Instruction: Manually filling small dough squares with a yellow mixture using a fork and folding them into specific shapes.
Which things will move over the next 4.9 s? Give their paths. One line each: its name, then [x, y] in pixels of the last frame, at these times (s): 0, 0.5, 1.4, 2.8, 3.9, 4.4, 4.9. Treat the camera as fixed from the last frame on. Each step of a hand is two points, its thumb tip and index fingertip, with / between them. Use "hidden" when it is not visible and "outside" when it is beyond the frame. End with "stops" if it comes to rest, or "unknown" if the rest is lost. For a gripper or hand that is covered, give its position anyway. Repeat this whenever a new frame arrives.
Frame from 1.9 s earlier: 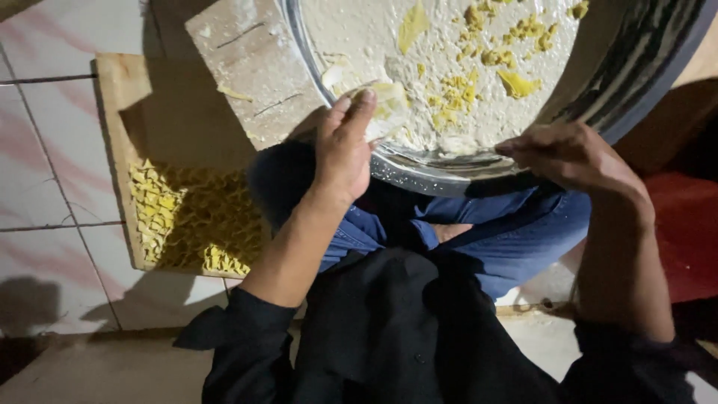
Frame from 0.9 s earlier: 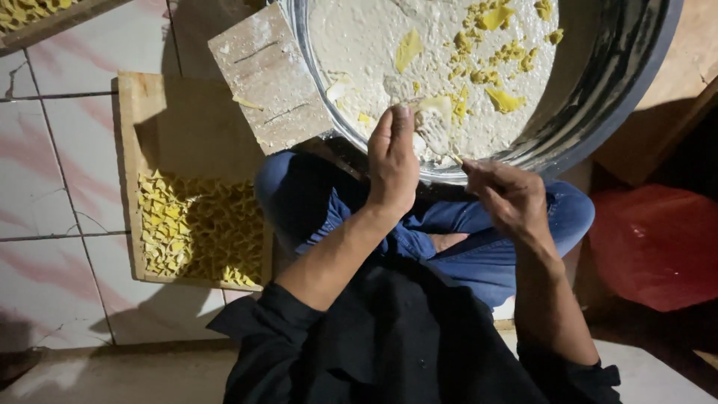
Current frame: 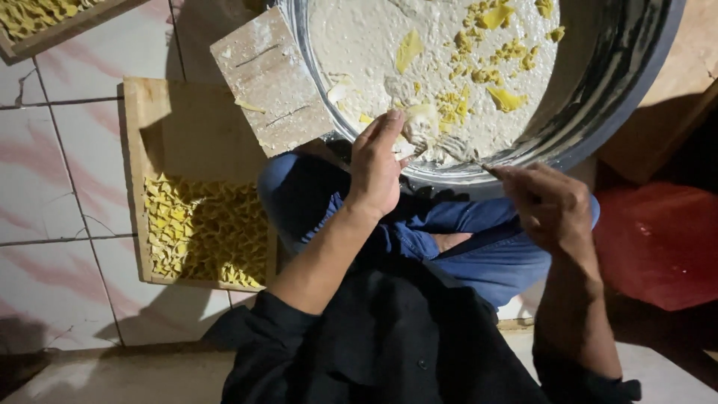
metal fork: [480, 164] [477, 159] [483, 168] [475, 164] [550, 140] [539, 154] [535, 151]
yellow dough wrapper: [417, 129] [428, 149] [405, 127] [409, 130] [465, 159] [476, 172] [462, 179]
left hand: [397, 111]/[408, 112] [410, 125]/[417, 139] [382, 111]/[398, 116] [380, 116]/[397, 112] [443, 187]/[447, 146] [459, 181]/[458, 166] [449, 180]/[450, 177]
right hand: [505, 178]/[494, 173] [507, 170]/[501, 168] [500, 180]/[494, 173] [499, 188]/[494, 169] [488, 166]/[503, 164] [483, 177]/[495, 169] [462, 181]/[501, 172]

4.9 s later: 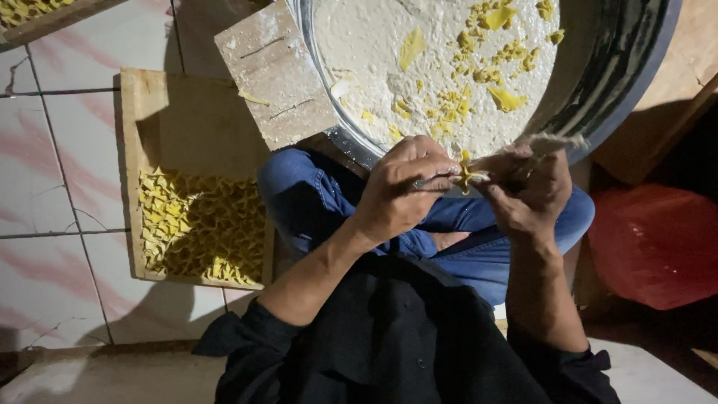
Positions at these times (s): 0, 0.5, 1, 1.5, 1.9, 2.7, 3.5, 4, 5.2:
metal fork: [538, 146] [508, 143] [501, 114] [486, 119] [490, 117] [498, 113] [459, 140] [483, 151] [442, 138]
yellow dough wrapper: [466, 173] [449, 171] [443, 165] [227, 165] [109, 164] hidden hidden hidden hidden
stack of yellow dough squares: hidden hidden hidden hidden hidden hidden outside outside [320, 10]
left hand: [453, 173]/[454, 171] [439, 175]/[441, 165] [435, 173]/[432, 155] [349, 160]/[357, 154] [105, 170]/[103, 167] [162, 164]/[161, 171] outside outside outside
right hand: [465, 175]/[505, 166] [457, 166]/[500, 117] [453, 166]/[482, 123] [458, 153]/[474, 128] [466, 142]/[471, 119] [484, 142]/[491, 125] [461, 147]/[458, 143] [485, 173]/[488, 160] [445, 147]/[448, 137]

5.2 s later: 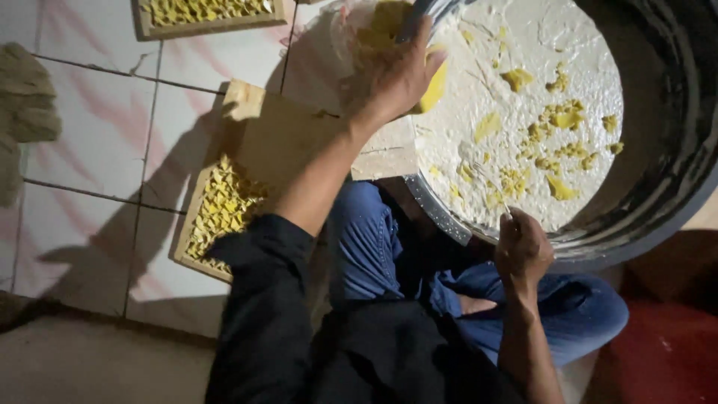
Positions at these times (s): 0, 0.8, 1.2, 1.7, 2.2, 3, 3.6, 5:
metal fork: [505, 208] [506, 206] [505, 206] [500, 203] [514, 190] [497, 209] [503, 214] [531, 205]
stack of yellow dough squares: [431, 81] [412, 85] [391, 111] stops
yellow dough wrapper: hidden hidden hidden hidden [356, 82] [424, 140] [429, 152] [483, 174]
left hand: [436, 52]/[428, 28] [424, 77]/[439, 29] [397, 147]/[394, 106] [392, 110]/[376, 126] [333, 79]/[343, 82] [408, 127]/[412, 129] [413, 139]/[419, 137] [469, 158]/[483, 156]
right hand: [507, 217]/[510, 209] [507, 215]/[512, 207] [508, 215]/[511, 210] [502, 217]/[508, 211] [519, 214]/[517, 197] [514, 215]/[506, 221] [517, 226]/[507, 214] [549, 228]/[547, 215]

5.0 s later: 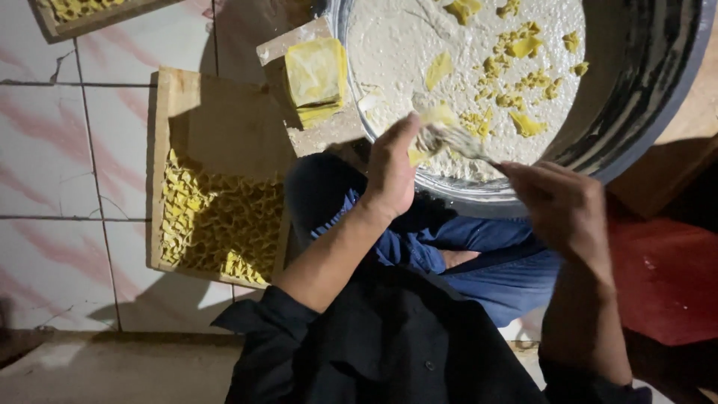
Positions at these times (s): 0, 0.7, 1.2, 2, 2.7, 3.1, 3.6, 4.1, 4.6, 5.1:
metal fork: [485, 158] [489, 176] [498, 167] [542, 153] [494, 176] [532, 165] [483, 178] [495, 164] [515, 176] [543, 176]
yellow dough wrapper: [431, 132] [423, 134] [451, 170] [440, 162] [444, 165] [430, 137] [431, 136] [435, 141] [434, 137] [473, 185]
left hand: [411, 117]/[431, 112] [402, 119]/[419, 116] [452, 150]/[464, 160] [430, 140]/[451, 156] [437, 131]/[454, 146] [408, 116]/[429, 116] [404, 113]/[427, 111] [411, 127]/[422, 130] [411, 114]/[426, 120] [465, 161]/[476, 166]
right hand: [505, 180]/[502, 166] [520, 192]/[510, 182] [533, 166]/[520, 163] [583, 166]/[574, 160] [510, 197]/[510, 189] [545, 197]/[538, 186] [501, 200]/[497, 190] [508, 189]/[506, 183] [514, 198]/[520, 191] [486, 187]/[501, 186]

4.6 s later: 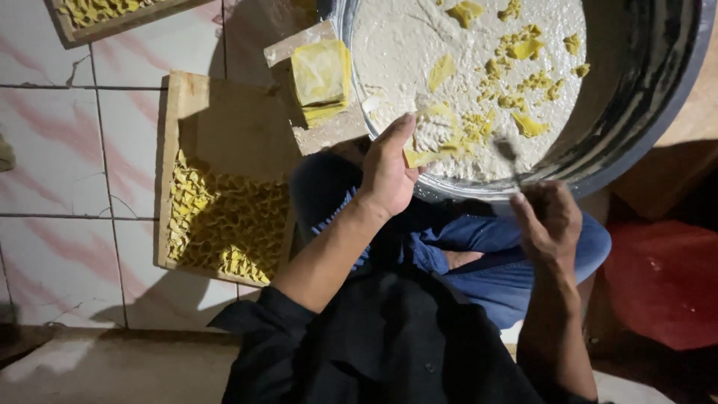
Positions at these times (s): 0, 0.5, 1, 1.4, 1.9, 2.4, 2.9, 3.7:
metal fork: [515, 173] [542, 171] [568, 171] [547, 176] [563, 162] [467, 128] [481, 130] [473, 134]
yellow dough wrapper: [433, 135] [472, 180] [493, 172] [496, 177] [483, 179] [318, 163] [213, 153] hidden
left hand: [410, 112]/[425, 118] [464, 156]/[475, 161] [473, 185]/[472, 160] [480, 176]/[481, 171] [464, 183]/[472, 179] [420, 169]/[446, 163] [213, 157]/[211, 151] [208, 130]/[202, 116]
right hand: [514, 195]/[520, 188] [485, 183]/[501, 182] [505, 183]/[526, 169] [498, 185]/[513, 185] [489, 181]/[520, 154] [435, 174]/[467, 141] [472, 154]/[483, 141] [470, 160]/[477, 145]

